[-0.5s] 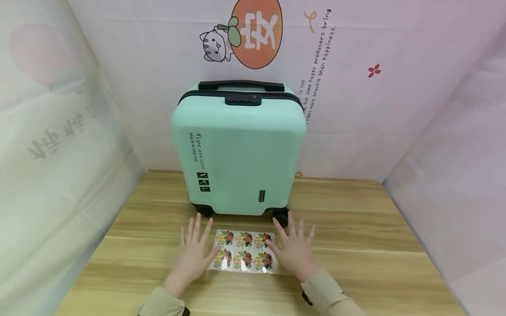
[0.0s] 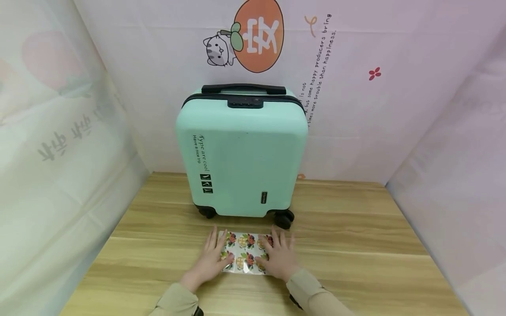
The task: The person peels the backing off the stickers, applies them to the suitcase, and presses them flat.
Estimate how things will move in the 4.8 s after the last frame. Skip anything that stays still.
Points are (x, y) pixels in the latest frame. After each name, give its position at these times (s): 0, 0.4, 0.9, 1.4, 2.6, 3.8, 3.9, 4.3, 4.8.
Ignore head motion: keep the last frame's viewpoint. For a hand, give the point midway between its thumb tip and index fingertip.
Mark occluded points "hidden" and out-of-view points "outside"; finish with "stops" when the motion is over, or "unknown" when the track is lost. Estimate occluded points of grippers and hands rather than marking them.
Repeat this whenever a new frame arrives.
white sheet of floral stickers: (245, 253) (246, 251) (246, 251) (245, 252) (250, 238) (248, 238) (250, 235) (246, 233) (241, 232)
orange and red floral sticker: (229, 240) (228, 238) (229, 236) (228, 239) (230, 228) (246, 228) (246, 224) (245, 218) (243, 218)
left hand: (234, 242) (236, 247) (233, 238) (228, 240) (229, 227) (244, 221) (242, 220) (237, 213) (238, 212)
right hand: (263, 246) (261, 249) (260, 251) (260, 251) (269, 226) (255, 224) (257, 223) (258, 217) (257, 216)

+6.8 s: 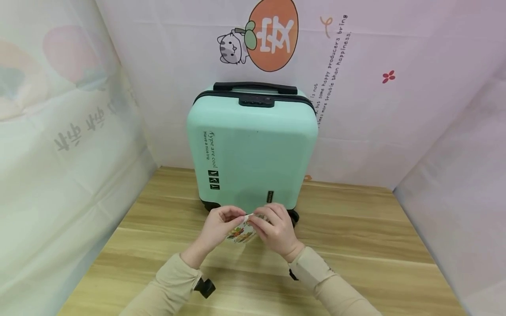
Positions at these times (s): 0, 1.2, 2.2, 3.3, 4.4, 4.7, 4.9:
white sheet of floral stickers: (244, 231) (237, 238) (238, 245) (243, 254) stops
orange and red floral sticker: (248, 220) (250, 235) (259, 221) (258, 220) (238, 231) (236, 229) (235, 223)
left hand: (251, 217) (239, 215) (220, 225) (223, 226) (238, 227) (236, 226) (233, 219)
right hand: (254, 220) (253, 231) (270, 217) (269, 218) (246, 230) (247, 217) (250, 209)

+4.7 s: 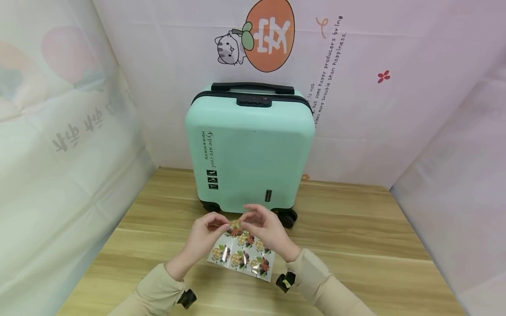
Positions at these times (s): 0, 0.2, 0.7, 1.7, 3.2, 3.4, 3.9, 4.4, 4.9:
orange and red floral sticker: (235, 228) (234, 222) (225, 196) (227, 150) (228, 144) stops
left hand: (234, 225) (232, 218) (221, 193) (226, 148) (228, 142) stops
right hand: (246, 216) (249, 208) (236, 195) (237, 154) (238, 147) (238, 147) (239, 148) (244, 148) (249, 151)

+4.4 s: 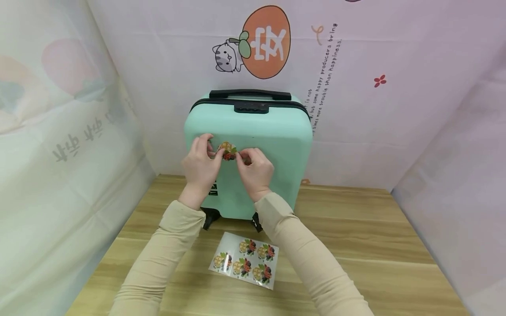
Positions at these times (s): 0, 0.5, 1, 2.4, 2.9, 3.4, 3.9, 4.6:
left hand: (223, 143) (225, 145) (204, 137) (212, 132) stops
right hand: (242, 154) (247, 157) (245, 160) (228, 169) (232, 159) (227, 170) (230, 160) (230, 169)

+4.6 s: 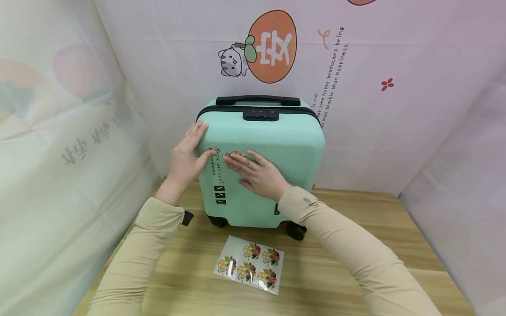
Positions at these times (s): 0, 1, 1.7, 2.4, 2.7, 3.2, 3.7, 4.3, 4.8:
right hand: (236, 174) (249, 176) (251, 179) (237, 175) (237, 171) (246, 178) (253, 201) (271, 229) (273, 245)

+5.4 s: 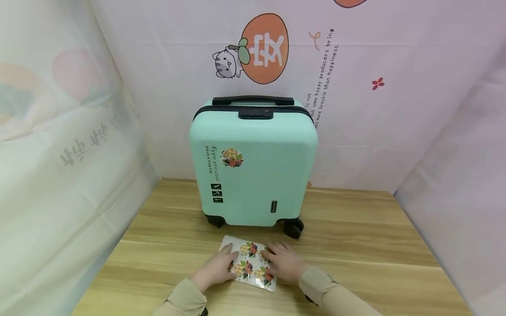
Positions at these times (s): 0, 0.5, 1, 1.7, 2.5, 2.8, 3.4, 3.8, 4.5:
white sheet of floral stickers: (246, 262) (246, 263) (246, 263) (247, 262) (260, 255) (256, 247) (255, 234) stops
left hand: (243, 264) (242, 265) (240, 262) (233, 254) (246, 243) (248, 238) (236, 219) (237, 216) (250, 214)
right hand: (267, 262) (267, 266) (266, 266) (265, 267) (257, 234) (260, 231) (268, 223) (271, 223) (259, 222)

